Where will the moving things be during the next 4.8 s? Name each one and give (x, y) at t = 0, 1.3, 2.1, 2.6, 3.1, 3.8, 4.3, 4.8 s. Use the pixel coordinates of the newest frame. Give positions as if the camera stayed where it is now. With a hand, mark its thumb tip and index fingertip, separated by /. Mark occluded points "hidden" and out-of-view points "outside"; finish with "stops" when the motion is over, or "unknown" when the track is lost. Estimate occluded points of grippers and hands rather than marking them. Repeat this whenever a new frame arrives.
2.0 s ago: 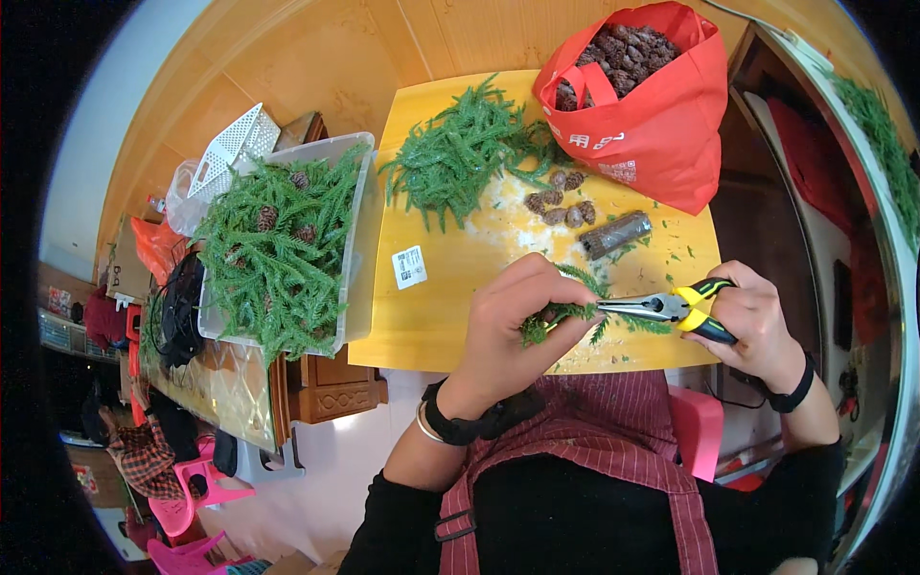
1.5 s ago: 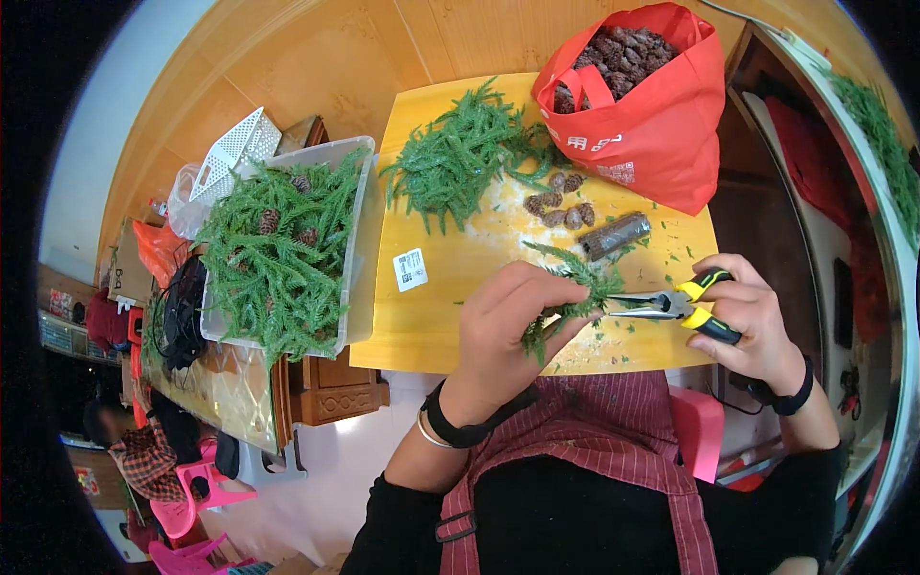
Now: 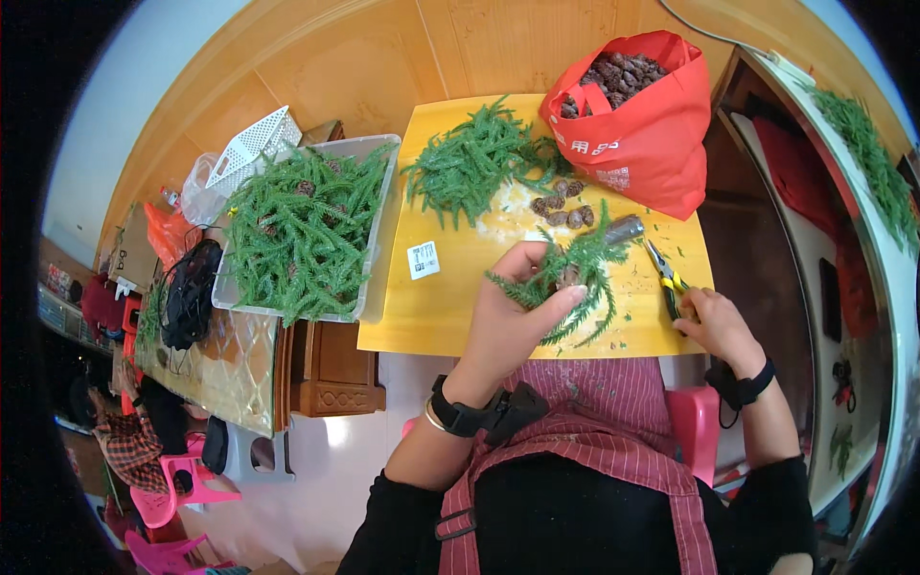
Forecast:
yellow and black pliers: (670, 280) (689, 275) (682, 263) (684, 314) (662, 305) (641, 298) stops
green sprig ring with pine cone: (571, 280) (628, 349) (623, 294) (601, 264) (598, 268) (610, 274) stops
left hand: (582, 294)/(567, 266) (624, 352)/(625, 274) (612, 309)/(614, 290) (590, 287)/(586, 271) (586, 292)/(583, 274) (594, 300)/(591, 282) stops
right hand: (683, 325)/(690, 311) (646, 335)/(646, 322) (701, 294)/(697, 291) (703, 367)/(697, 353) (676, 362)/(683, 343) (651, 361)/(663, 335) (649, 356)/(662, 335) (648, 349)/(668, 336)

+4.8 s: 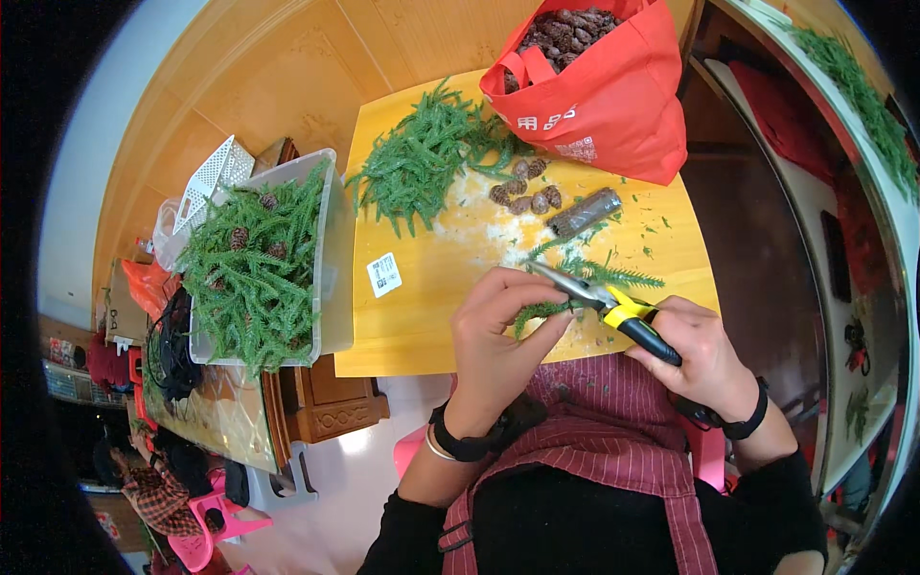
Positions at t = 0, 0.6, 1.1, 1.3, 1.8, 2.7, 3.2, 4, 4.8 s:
yellow and black pliers: (614, 306) (639, 241) (668, 229) (679, 227) (653, 232) stops
green sprig ring with pine cone: (575, 285) (548, 285) (519, 307) (507, 310) (248, 319) hidden hidden hidden hidden
left hand: (560, 314)/(555, 296) (537, 313)/(526, 297) (500, 312)/(483, 290) (480, 323)/(463, 294) (220, 324)/(204, 310) (244, 296)/(236, 255) (445, 268)/(457, 265) (432, 264)/(449, 268) (394, 277)/(411, 276)
right hand: (633, 356)/(656, 340) (689, 260)/(658, 282) (693, 261)/(680, 278) (682, 262)/(692, 262) (658, 267)/(673, 256) (654, 209)/(652, 225) (611, 245)/(611, 257) (598, 278)/(591, 282) (494, 299)/(478, 290)

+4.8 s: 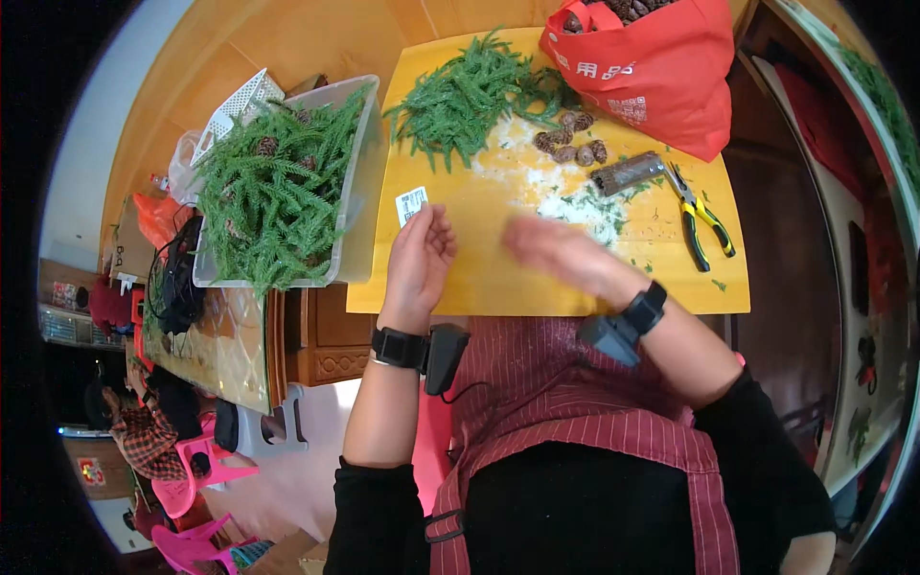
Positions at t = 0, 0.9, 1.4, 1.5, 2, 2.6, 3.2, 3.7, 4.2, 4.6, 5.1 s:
green sprig ring: hidden hidden hidden hidden hidden hidden hidden (479, 96) (569, 152) (622, 189) (616, 222)
left hand: (422, 209)/(440, 211) (408, 256)/(425, 257) (351, 278)/(372, 270) (342, 282)/(364, 271) (355, 274)/(372, 261) (383, 255)/(396, 244) (488, 124)/(504, 143) (491, 123)/(478, 100) (537, 142)/(557, 138) (591, 162)/(609, 166) (607, 221)/(623, 187)
right hand: (525, 243)/(508, 235) (598, 221)/(579, 228) (520, 209)/(510, 200) (482, 233)/(470, 222) (477, 184)/(467, 173) (505, 196)/(490, 187) (643, 172)/(642, 188) (592, 225)/(595, 229) (628, 201)/(620, 169) (652, 201)/(652, 181) (631, 225)/(629, 193)

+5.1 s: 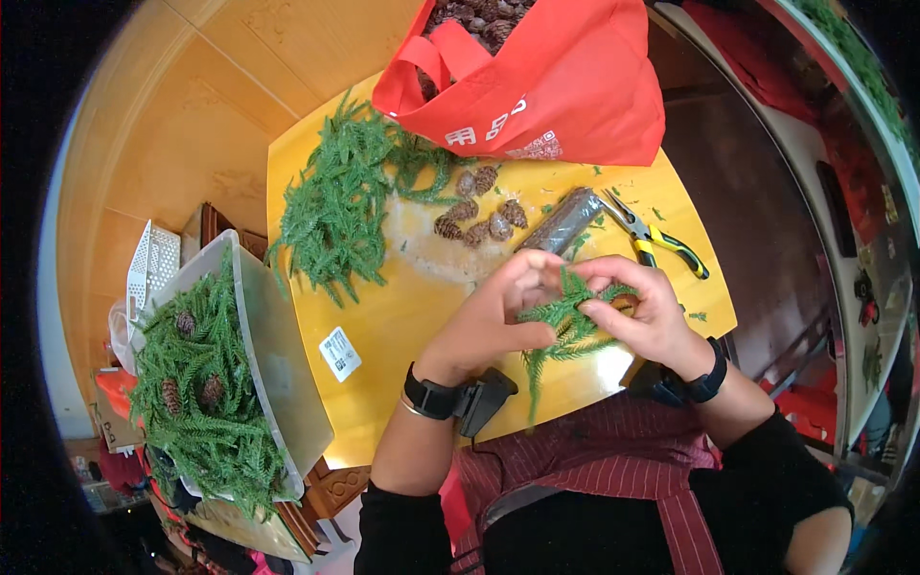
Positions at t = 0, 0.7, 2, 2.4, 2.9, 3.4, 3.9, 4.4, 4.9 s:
left hand: (558, 335)/(565, 265) (564, 344)/(568, 294) (552, 309)/(547, 271) (562, 316)/(565, 260) (568, 317)/(571, 274) (564, 312)/(557, 283) (561, 306)/(546, 289) (558, 307)/(553, 286) (547, 303)/(542, 296)
right hand: (587, 311)/(574, 270) (586, 321)/(577, 271) (582, 380)/(564, 268) (578, 364)/(559, 287) (577, 368)/(566, 295) (572, 363)/(558, 284) (578, 370)/(554, 275) (582, 338)/(556, 271) (583, 327)/(560, 268)

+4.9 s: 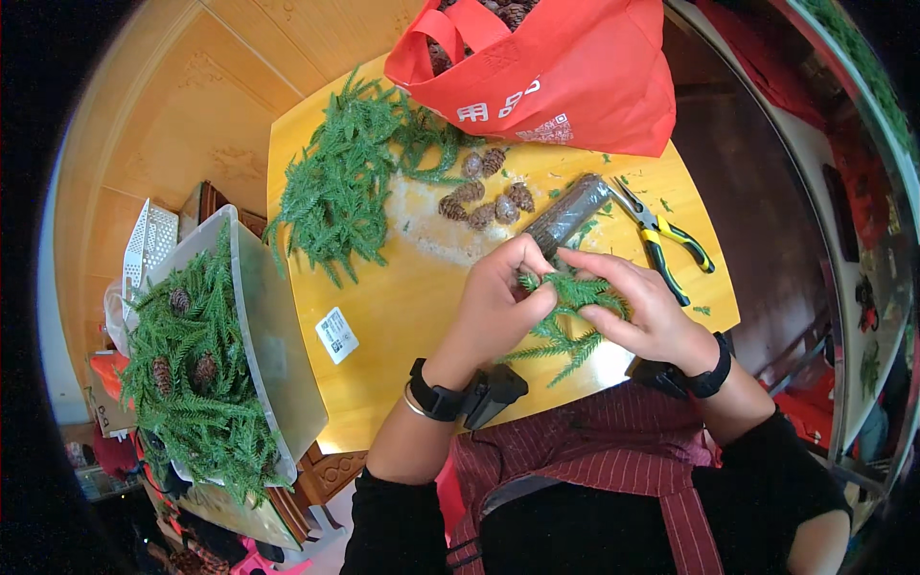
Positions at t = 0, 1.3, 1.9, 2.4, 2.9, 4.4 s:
green sprig ring: (571, 310) (574, 300) (574, 300) (564, 307) (567, 315) (574, 289)
left hand: (552, 288)/(547, 280) (556, 295)/(555, 258) (554, 279)/(546, 264) (554, 277)/(552, 267) (556, 293)/(554, 289) (547, 266)/(539, 244)
right hand: (588, 313)/(568, 252) (593, 298)/(589, 252) (594, 298)/(599, 253) (595, 294)/(604, 280) (595, 285)/(602, 287) (608, 302)/(586, 234)

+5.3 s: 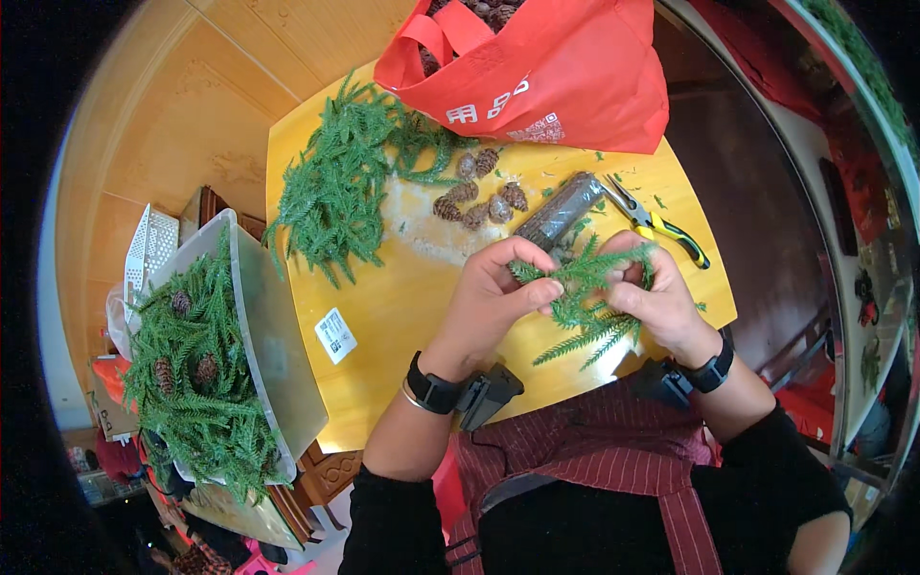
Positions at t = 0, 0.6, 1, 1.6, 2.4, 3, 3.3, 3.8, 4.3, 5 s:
green sprig ring: (589, 295) (601, 306) (598, 298) (604, 330) (557, 281) (577, 298) (584, 304) (590, 313) (589, 313) (578, 321)
left hand: (556, 287)/(548, 268) (573, 313)/(571, 287) (569, 301)/(571, 286) (589, 331)/(578, 320) (529, 256)/(522, 249) (558, 289)/(547, 275) (567, 300)/(554, 288) (571, 301)/(563, 298) (574, 301)/(568, 294) (567, 289)/(565, 295)
right hand: (604, 293)/(597, 253) (597, 274)/(589, 265) (591, 287)/(579, 247) (593, 313)/(591, 311) (617, 266)/(585, 225) (589, 304)/(574, 272) (589, 296)/(572, 251) (587, 290)/(569, 275) (589, 290)/(577, 271) (582, 306)/(597, 291)

